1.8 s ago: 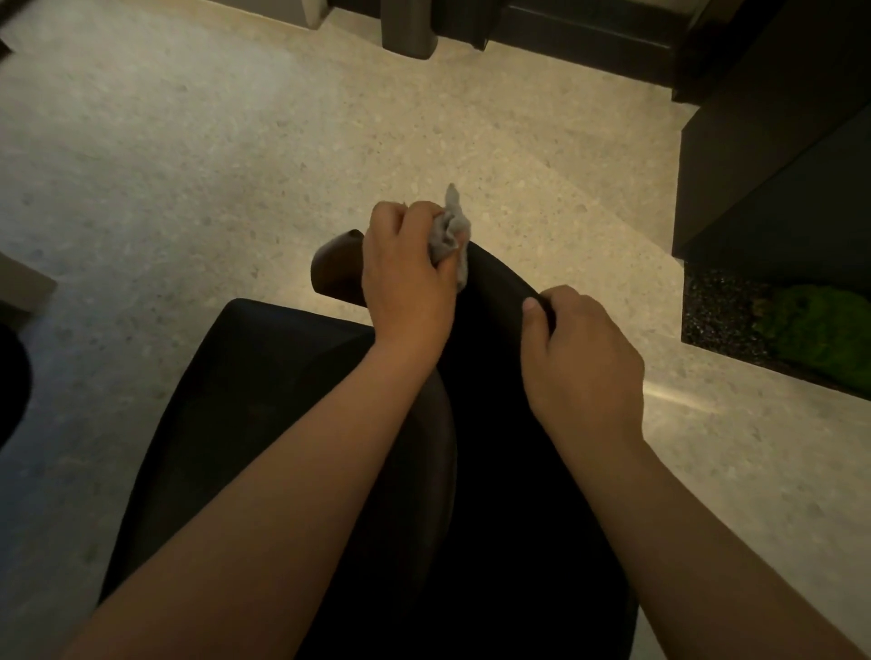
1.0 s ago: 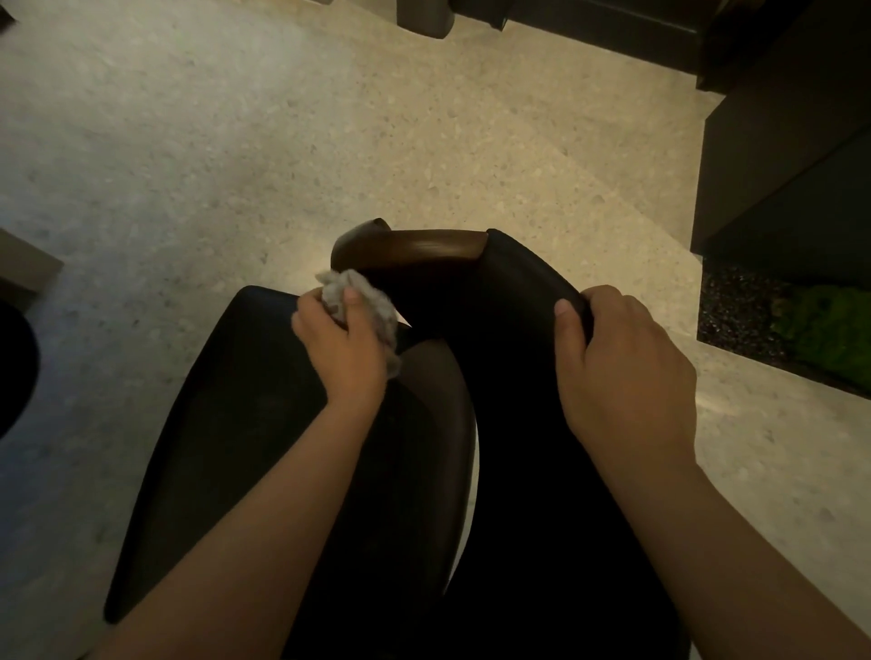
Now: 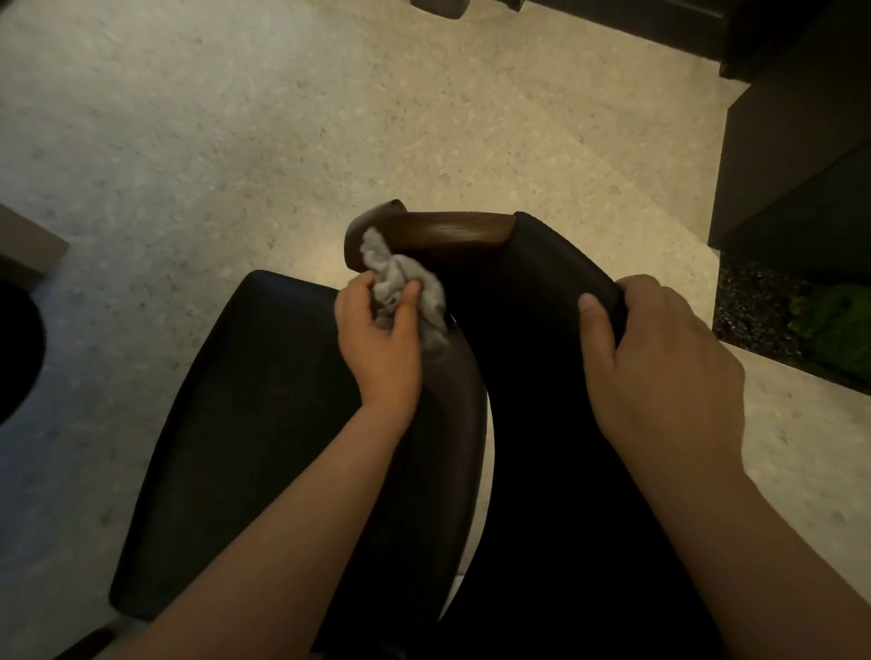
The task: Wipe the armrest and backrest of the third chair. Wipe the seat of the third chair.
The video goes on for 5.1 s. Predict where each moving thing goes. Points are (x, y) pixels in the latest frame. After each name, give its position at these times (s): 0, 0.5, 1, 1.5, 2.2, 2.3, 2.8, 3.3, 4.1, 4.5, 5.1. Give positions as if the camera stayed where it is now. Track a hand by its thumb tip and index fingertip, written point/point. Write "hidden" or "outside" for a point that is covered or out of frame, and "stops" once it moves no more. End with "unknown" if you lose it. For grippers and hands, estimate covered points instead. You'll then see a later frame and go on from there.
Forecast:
gray cleaning cloth: (406, 287) (385, 322) (402, 357) (408, 575) hidden hidden hidden hidden outside (130, 337) (214, 337)
left hand: (411, 283)/(397, 273) (373, 312)/(380, 310) (406, 327)/(401, 323) (400, 507)/(388, 481) unknown
right hand: (592, 293)/(611, 311) (592, 292)/(611, 309) (611, 305)/(630, 292) (760, 634)/(739, 504) unknown

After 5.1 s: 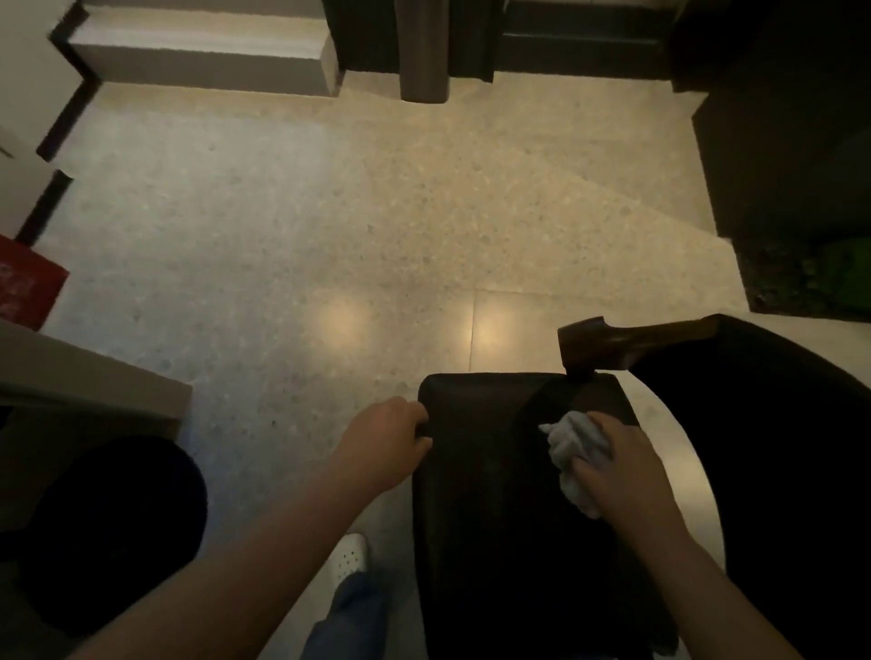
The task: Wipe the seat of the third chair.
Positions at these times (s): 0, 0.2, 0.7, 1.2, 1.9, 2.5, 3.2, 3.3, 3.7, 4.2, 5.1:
gray cleaning cloth: (577, 452) (552, 463) (558, 478) (590, 438) (600, 391) (591, 401) (591, 396) (589, 392) (576, 398) (565, 403) (551, 397)
left hand: (432, 431)/(426, 416) (424, 421)/(424, 404) (477, 445)/(479, 412) (510, 449)/(518, 391) stops
right hand: (552, 442)/(566, 426) (541, 457)/(565, 432) (569, 471)/(565, 466) (604, 438)/(604, 429) (607, 389)/(612, 387) (597, 403)/(601, 403) (599, 394)/(601, 394) (596, 389)/(599, 387) (580, 393)/(580, 389) (567, 405)/(569, 393) (550, 401)/(549, 387)

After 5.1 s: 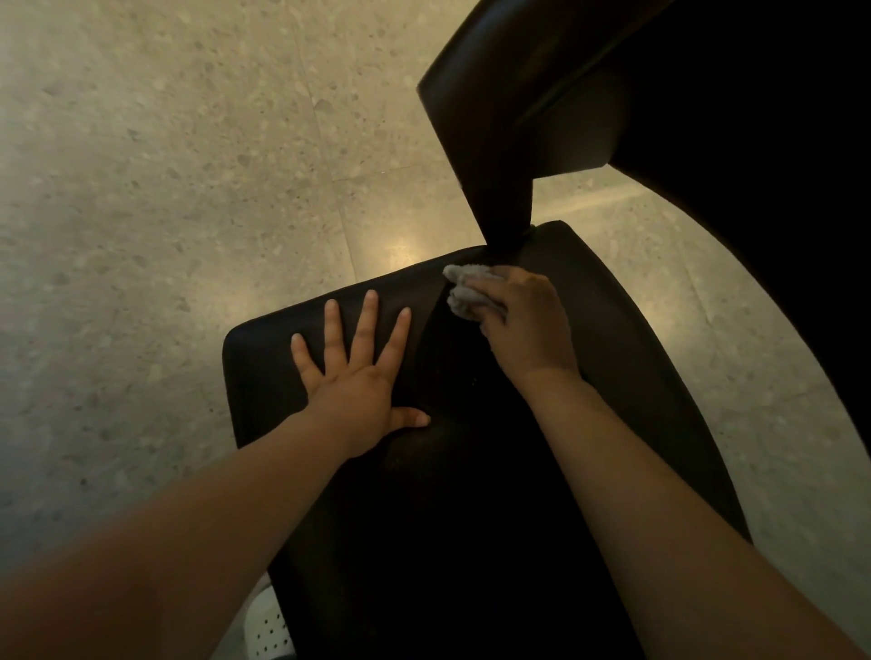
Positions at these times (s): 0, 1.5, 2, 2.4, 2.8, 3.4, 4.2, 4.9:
gray cleaning cloth: (471, 290) (419, 287) (412, 337) (401, 335) (386, 288) (355, 294) (342, 374) (276, 328)
left hand: (431, 416)/(405, 306) (377, 431)/(319, 329) (377, 431)/(320, 330) (376, 431)/(319, 329) (349, 426)/(290, 331) (320, 462)/(261, 358) (319, 462)/(258, 360) (255, 456)/(218, 390)
right hand: (471, 299)/(462, 274) (425, 281)/(418, 255) (416, 325)/(409, 300) (406, 335)/(400, 311) (386, 276)/(378, 261) (361, 293)/(356, 266) (345, 372)/(330, 353) (286, 332)/(270, 319)

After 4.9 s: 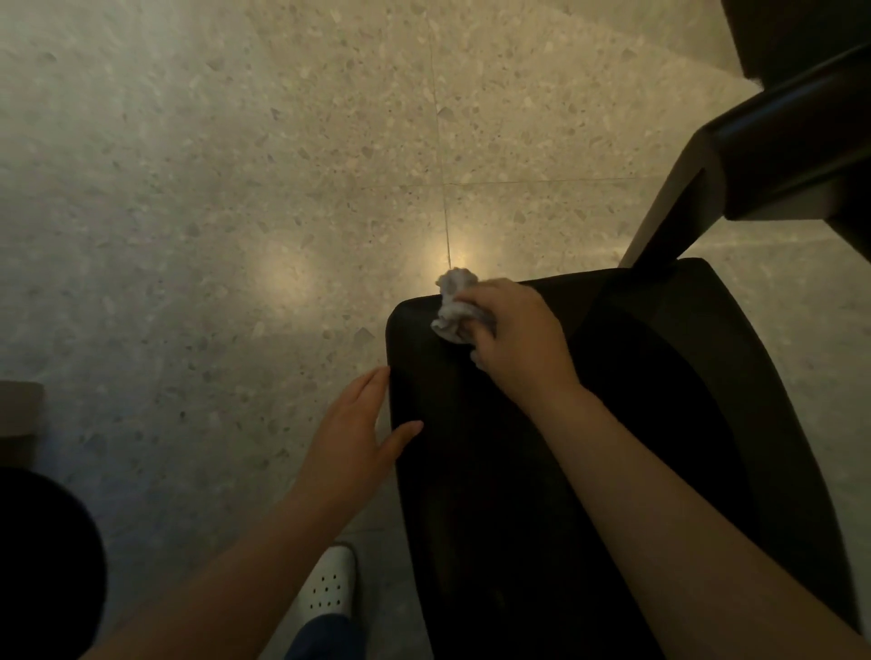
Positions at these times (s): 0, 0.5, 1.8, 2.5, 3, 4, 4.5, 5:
gray cleaning cloth: (459, 309) (451, 347) (390, 324) (481, 423) (471, 420) (548, 348) (567, 398) (581, 421)
left hand: (420, 417)/(390, 353) (361, 423)/(348, 386) (313, 455)/(303, 425) (333, 454)/(322, 423) (405, 420)/(394, 367) (464, 459)/(427, 355) (464, 454)/(425, 352) (530, 452)/(494, 337)
right hand: (468, 313)/(454, 300) (456, 351)/(443, 333) (389, 316)/(395, 288) (480, 435)/(491, 408) (470, 413)/(477, 400) (552, 334)/(559, 317) (571, 378)/(577, 371) (589, 399)/(592, 397)

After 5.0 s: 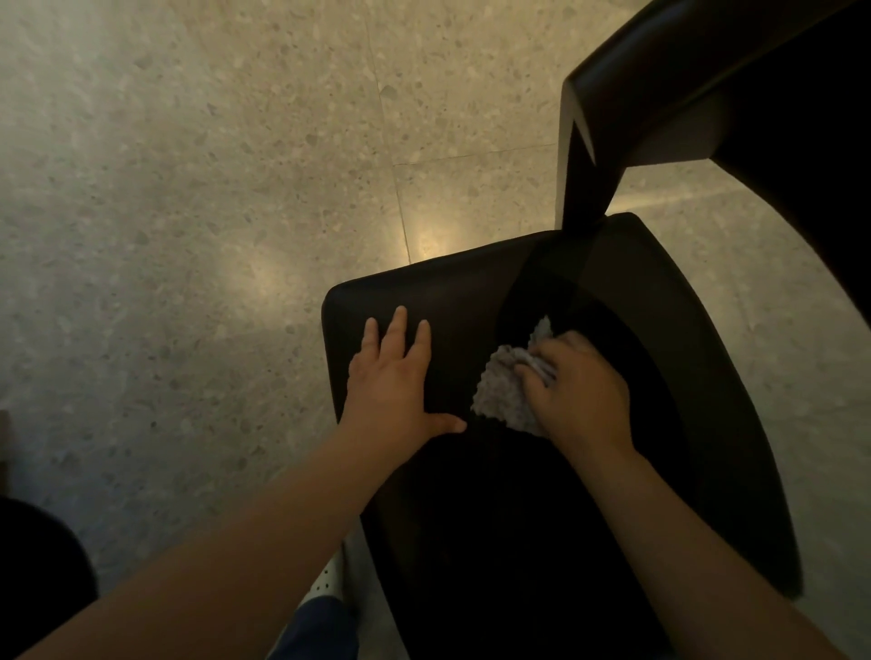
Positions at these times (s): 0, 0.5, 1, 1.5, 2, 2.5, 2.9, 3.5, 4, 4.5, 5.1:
gray cleaning cloth: (514, 384) (524, 351) (541, 335) (555, 296) (575, 294) (604, 299) (589, 354) (602, 352) (615, 340) (616, 356) (631, 347)
left hand: (464, 418)/(422, 311) (461, 422)/(425, 315) (461, 420)/(423, 314) (466, 423)/(426, 314) (504, 415)/(451, 306) (521, 416)/(486, 296) stops
right hand: (520, 362)/(525, 359) (534, 337)/(539, 326) (543, 338)/(540, 321) (564, 288)/(568, 274) (586, 279)/(590, 267) (616, 287)/(620, 279) (600, 339)/(602, 327) (613, 332)/(616, 329) (629, 324)/(638, 314) (630, 346)/(642, 335) (643, 333)/(650, 345)

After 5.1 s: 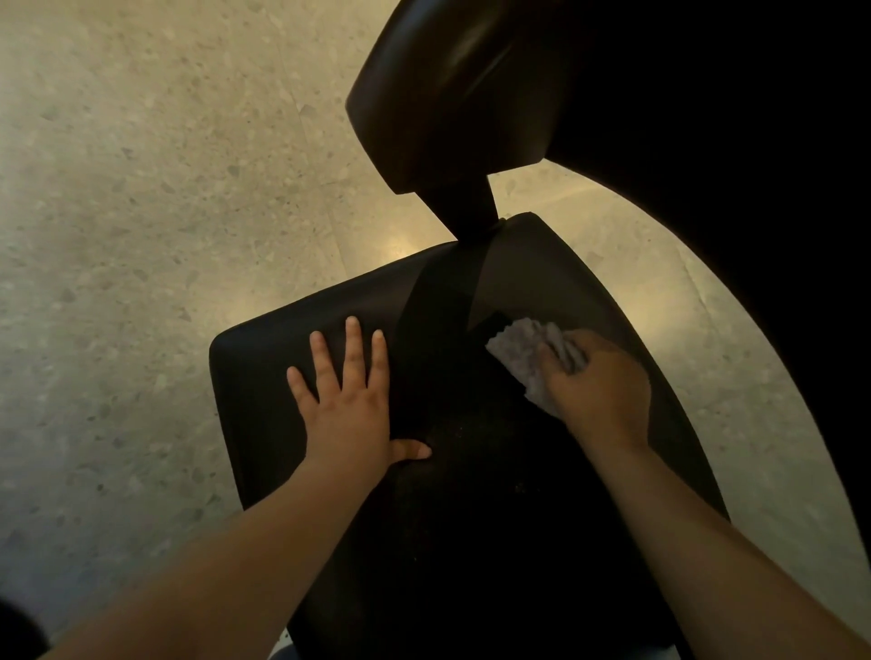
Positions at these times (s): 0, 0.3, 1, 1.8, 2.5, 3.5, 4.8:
gray cleaning cloth: (535, 357) (569, 272) (579, 325) (547, 354) (563, 312) (567, 370) (510, 333)
right hand: (542, 341)/(555, 351) (568, 258)/(582, 257) (590, 321)/(605, 326) (554, 342)/(569, 335) (581, 298)/(599, 293) (582, 360)/(586, 359) (521, 334)/(531, 306)

